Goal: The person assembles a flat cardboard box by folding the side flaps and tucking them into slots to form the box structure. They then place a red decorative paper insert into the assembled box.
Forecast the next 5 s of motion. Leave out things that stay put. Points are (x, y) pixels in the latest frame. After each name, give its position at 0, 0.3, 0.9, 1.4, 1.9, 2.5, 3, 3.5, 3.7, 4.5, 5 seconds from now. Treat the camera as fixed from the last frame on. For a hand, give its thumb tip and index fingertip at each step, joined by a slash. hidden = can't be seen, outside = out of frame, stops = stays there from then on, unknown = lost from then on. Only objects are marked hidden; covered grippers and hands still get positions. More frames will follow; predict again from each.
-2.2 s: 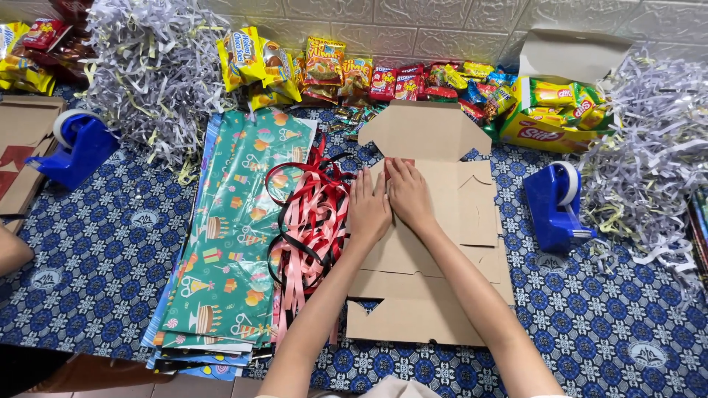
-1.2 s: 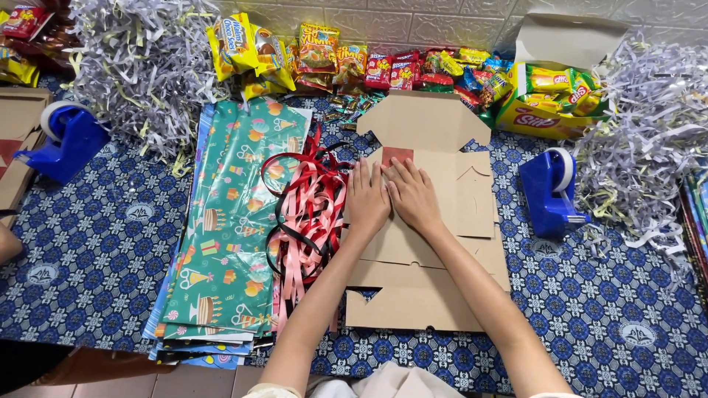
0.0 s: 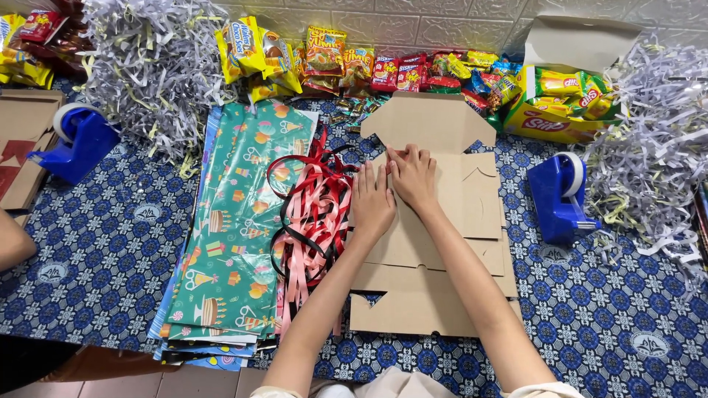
flat brown cardboard box blank: (427, 182) (427, 183) (427, 183) (426, 183) (428, 183) (428, 183) (427, 186) (426, 183) (426, 180) (431, 221) (430, 235)
left hand: (390, 191)/(384, 167) (389, 190)/(382, 166) (391, 190)/(382, 166) (390, 192)/(376, 166) (390, 192)/(376, 167) (389, 191)/(377, 174) (390, 191)/(377, 177) (384, 181)/(378, 172) (382, 176)/(376, 170) (382, 205)/(385, 202) (400, 206)/(389, 213)
right hand: (392, 164)/(388, 152) (392, 173)/(386, 162) (398, 171)/(400, 179) (400, 164)/(400, 160) (393, 171)/(389, 159) (477, 173)/(479, 177) (464, 182)/(474, 185) (462, 178)/(470, 183) (462, 177)/(469, 179) (477, 207)/(477, 210) (474, 235)/(473, 235)

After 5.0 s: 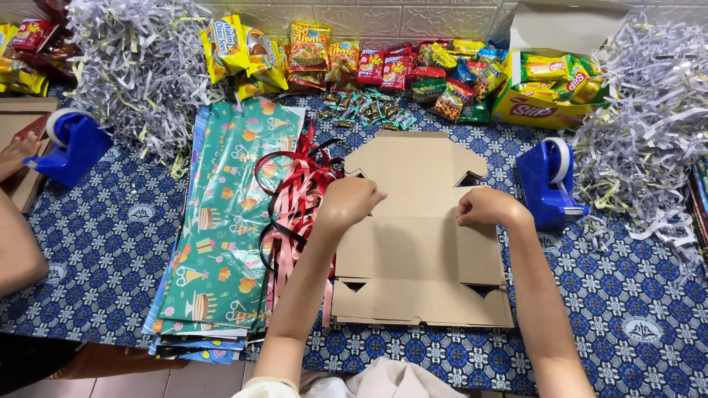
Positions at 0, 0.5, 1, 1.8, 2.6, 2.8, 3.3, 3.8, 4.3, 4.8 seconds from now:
left hand: (382, 196)/(373, 204) (440, 192)/(430, 166) (439, 191)/(430, 165) (438, 192)/(445, 173) (439, 194)/(434, 157) (439, 193)/(436, 165) stops
right hand: (460, 223)/(460, 223) (461, 207)/(464, 208) (487, 166)/(488, 178) (463, 151)/(454, 155) (442, 171)/(441, 170) (457, 169)/(453, 161) (462, 178)/(450, 156) (459, 171)/(448, 154) (460, 165)/(449, 145) (456, 153)/(449, 145)

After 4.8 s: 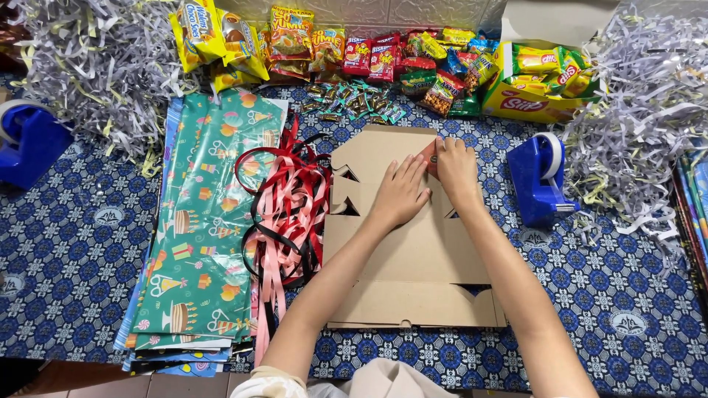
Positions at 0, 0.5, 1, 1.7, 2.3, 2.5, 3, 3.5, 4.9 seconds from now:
right hand: (446, 150)/(439, 141) (445, 151)/(439, 143) (437, 166)/(437, 145) (419, 199)/(433, 170) (427, 207)/(433, 182) (426, 201)/(433, 180) (425, 174)/(431, 159) (424, 150)/(430, 140) (423, 194)/(430, 177)

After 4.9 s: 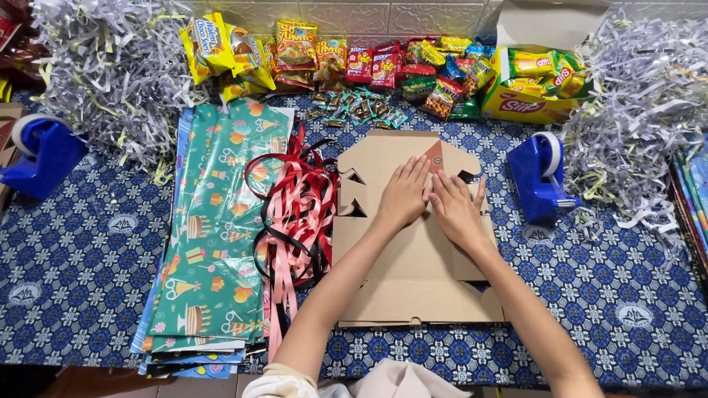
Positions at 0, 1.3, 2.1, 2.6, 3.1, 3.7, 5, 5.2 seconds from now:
left hand: (429, 189)/(428, 163) (429, 191)/(428, 165) (431, 200)/(429, 178) (418, 181)/(415, 160) (351, 150)/(335, 150) (352, 146)/(355, 147) (384, 179)/(383, 160) (383, 190)/(370, 168)
right hand: (428, 193)/(434, 177) (430, 156)/(434, 141) (401, 171)/(391, 160) (424, 160)/(425, 148) (422, 165)/(425, 150) (420, 164)/(425, 149) (404, 174)/(393, 172) (404, 174)/(392, 171)

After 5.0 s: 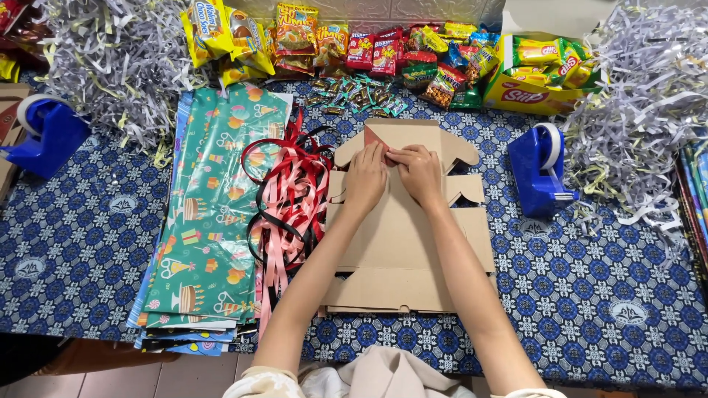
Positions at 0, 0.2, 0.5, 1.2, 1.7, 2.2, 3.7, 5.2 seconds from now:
left hand: (381, 166)/(381, 148) (379, 177)/(367, 155) (381, 176)/(366, 150) (377, 178)/(367, 151) (379, 186)/(368, 159) (380, 197)/(369, 173) (376, 200)/(371, 175) (379, 200)/(359, 169)
right hand: (400, 162)/(389, 160) (401, 162)/(389, 158) (400, 163)/(389, 159) (374, 168)/(366, 152) (370, 156)/(366, 141) (369, 158)/(368, 141) (359, 161)/(362, 148) (351, 153)/(360, 133)

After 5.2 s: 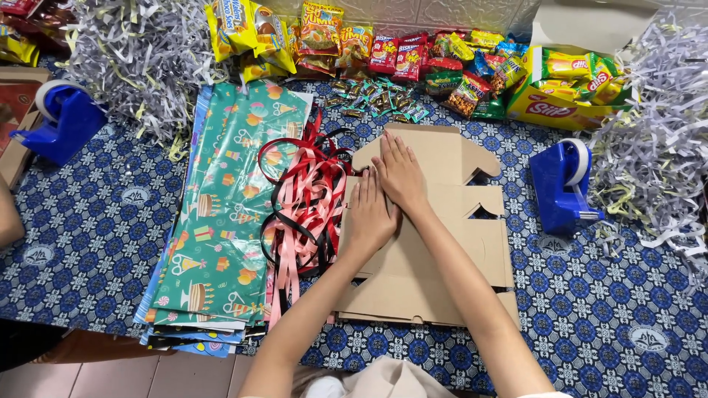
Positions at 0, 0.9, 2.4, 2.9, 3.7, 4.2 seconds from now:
left hand: (397, 208)/(379, 175) (399, 207)/(378, 174) (392, 133)/(396, 115) (397, 135)/(404, 121) (407, 141)/(412, 126) (411, 147)/(410, 132)
right hand: (371, 158)/(381, 139) (426, 164)/(420, 168) (409, 171)/(407, 169) (426, 149)/(426, 145) (437, 146)/(429, 128) (438, 144)/(429, 138)

